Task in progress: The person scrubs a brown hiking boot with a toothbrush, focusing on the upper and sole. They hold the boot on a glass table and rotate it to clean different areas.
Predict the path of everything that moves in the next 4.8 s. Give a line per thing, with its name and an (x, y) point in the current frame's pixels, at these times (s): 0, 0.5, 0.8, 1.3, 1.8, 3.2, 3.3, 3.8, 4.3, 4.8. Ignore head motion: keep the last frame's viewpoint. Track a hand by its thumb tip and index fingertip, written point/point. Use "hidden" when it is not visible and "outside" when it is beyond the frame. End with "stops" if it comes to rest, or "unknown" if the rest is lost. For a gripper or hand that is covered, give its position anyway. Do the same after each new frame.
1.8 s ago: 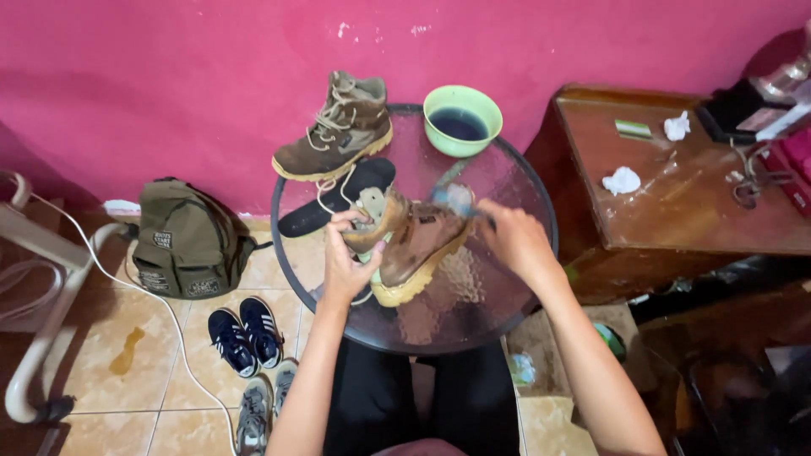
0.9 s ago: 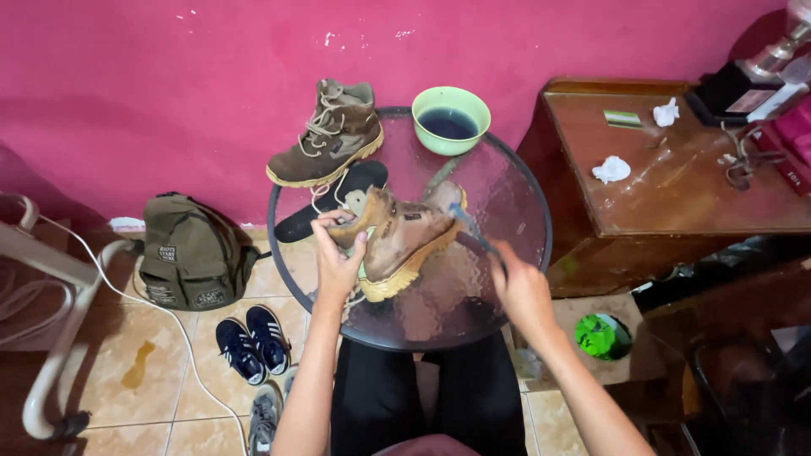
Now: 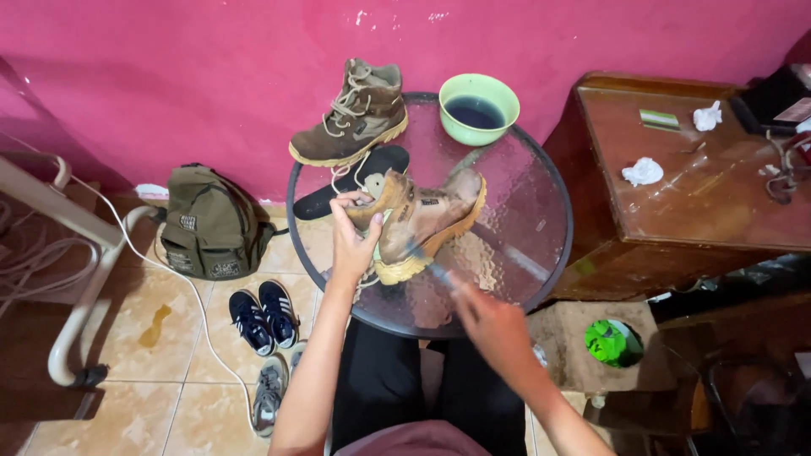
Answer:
blue toothbrush: (437, 271) (422, 271) (414, 270) (411, 250) (423, 231) (406, 222) (402, 239) (405, 250) (401, 252) (418, 251)
left hand: (380, 211)/(357, 208) (380, 210)/(356, 207) (379, 213)/(356, 208) (377, 211)/(359, 208) (380, 215)/(360, 212) (360, 226)/(373, 216) (357, 224)/(374, 212) (351, 232)/(381, 214) (355, 233)/(383, 208) (372, 228)/(384, 210)
right hand: (456, 301)/(452, 286) (448, 308)/(441, 292) (437, 302)/(432, 288) (427, 279)/(427, 267) (435, 264)/(431, 249) (414, 255)/(413, 239) (414, 273)/(413, 252) (427, 265)/(424, 253) (429, 267)/(422, 257) (434, 270)/(429, 255)

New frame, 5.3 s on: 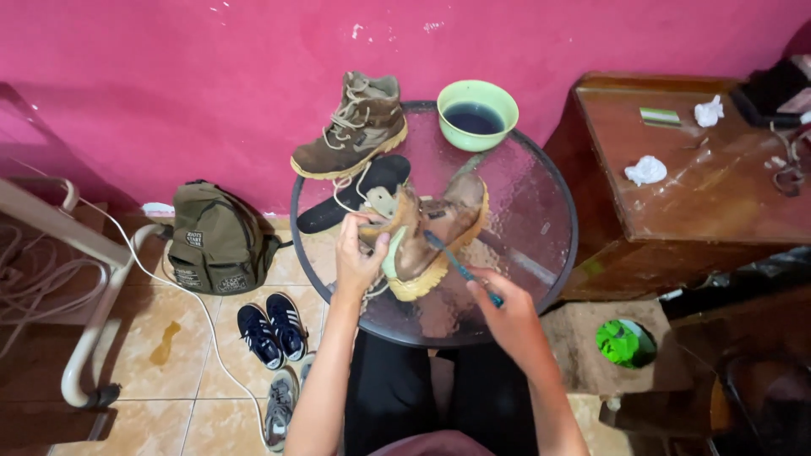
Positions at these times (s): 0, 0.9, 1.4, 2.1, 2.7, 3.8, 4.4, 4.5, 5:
blue toothbrush: (457, 266) (440, 276) (438, 289) (472, 269) (475, 283) (462, 256) (449, 264) (447, 261) (437, 256)
right hand: (467, 282)/(463, 273) (458, 296)/(450, 283) (458, 306)/(448, 295) (479, 287)/(478, 275) (484, 304)/(481, 294) (474, 277)/(471, 264) (459, 285)/(455, 271) (456, 282)/(452, 266) (451, 290)/(442, 277)

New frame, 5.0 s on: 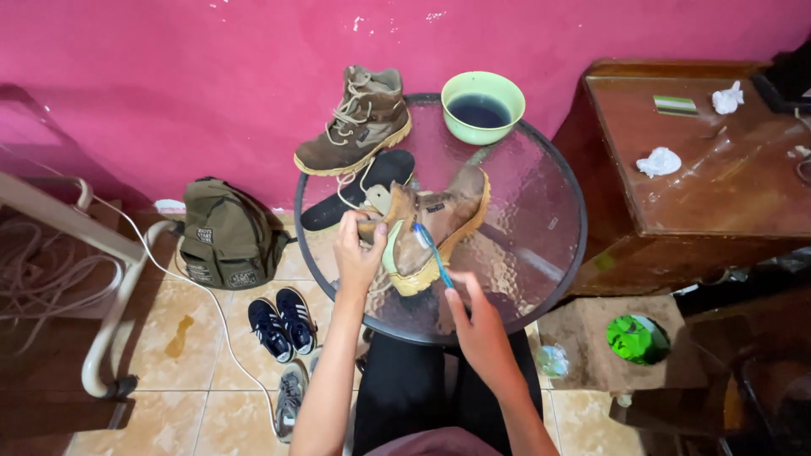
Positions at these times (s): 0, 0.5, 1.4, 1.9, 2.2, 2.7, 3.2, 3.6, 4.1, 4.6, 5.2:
blue toothbrush: (436, 256) (426, 248) (419, 251) (436, 254) (433, 227) (457, 239) (459, 212) (472, 232) (489, 234) (453, 250) (486, 224)
left hand: (381, 223)/(369, 227) (380, 224)/(374, 226) (384, 226)/(377, 228) (386, 230)/(373, 222) (393, 228)/(371, 221) (396, 229)/(374, 223) (398, 230)/(375, 224) (394, 228)/(373, 221) (375, 217)/(364, 213) (360, 214)/(362, 205) (420, 281)/(398, 230)
right hand: (450, 290)/(442, 277) (436, 287)/(436, 277) (433, 291)/(429, 270) (449, 291)/(445, 271) (442, 252)/(440, 241) (470, 259)/(465, 245) (469, 232)/(462, 222) (480, 249)/(472, 234) (501, 261)/(496, 241) (469, 280)/(470, 268) (498, 255)/(496, 236)

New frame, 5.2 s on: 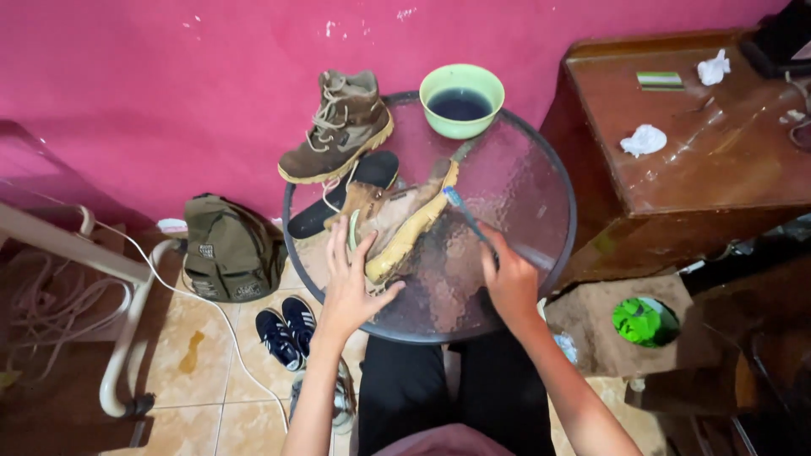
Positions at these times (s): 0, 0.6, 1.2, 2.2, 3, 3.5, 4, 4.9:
brown hiking boot: (398, 222) (430, 212) (433, 207) (446, 217) (438, 218) stops
blue toothbrush: (469, 219) (429, 243) (439, 242) (433, 255) (413, 241) (407, 254) (416, 255) (423, 267)
left hand: (403, 281)/(376, 232) (403, 254)/(378, 217) (389, 234)/(370, 204) (429, 260)/(407, 208) (424, 252)/(389, 203) stops
right hand: (483, 249)/(479, 230) (458, 279)/(455, 266) (458, 280)/(450, 255) (453, 290)/(444, 267) (446, 285)/(432, 254) (445, 298)/(433, 270) (450, 297)/(438, 269) (456, 305)/(443, 277)

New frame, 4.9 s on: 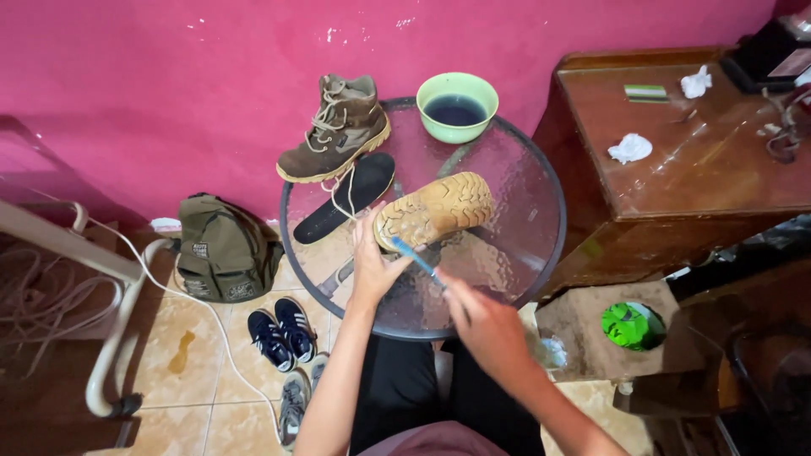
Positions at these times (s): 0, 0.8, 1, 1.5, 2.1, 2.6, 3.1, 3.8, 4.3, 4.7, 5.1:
brown hiking boot: (433, 212) (432, 213) (434, 212) (433, 212) (431, 212) (431, 212) (431, 214) (421, 216) stops
blue toothbrush: (418, 262) (433, 246) (433, 260) (437, 250) (420, 265) (446, 239) (465, 231) (444, 239) (474, 218) (485, 205) (470, 194)
left hand: (421, 250)/(383, 205) (421, 247)/(382, 204) (420, 250)/(382, 205) (422, 251)/(381, 206) (424, 255)/(381, 207) (422, 255)/(379, 203) (423, 254)/(378, 203) (414, 253)/(364, 216) stops
right hand: (450, 300)/(437, 272) (459, 286)/(451, 258) (464, 305)/(453, 274) (464, 289)/(453, 265) (449, 304)/(435, 274) (463, 273)/(458, 254) (474, 264)/(471, 247) (460, 277)/(453, 253) (483, 251)/(480, 232) (491, 226)/(491, 211) (479, 220)/(479, 206)

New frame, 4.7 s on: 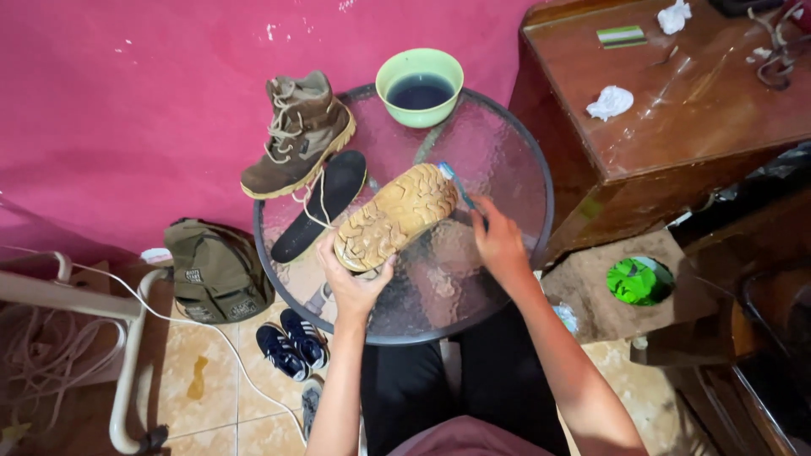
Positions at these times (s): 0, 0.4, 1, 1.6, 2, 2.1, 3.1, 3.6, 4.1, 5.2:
blue toothbrush: (461, 190) (442, 182) (424, 205) (431, 238) (411, 248) (430, 236) (460, 201) (465, 215) (461, 194) (454, 183)
right hand: (471, 211)/(468, 195) (456, 208)/(454, 193) (449, 241)/(437, 218) (438, 266)/(442, 251) (424, 284)/(418, 261) (442, 267)/(441, 247) (474, 225)/(470, 210) (477, 244)/(471, 232) (469, 218)/(463, 202) (464, 204)/(457, 191)

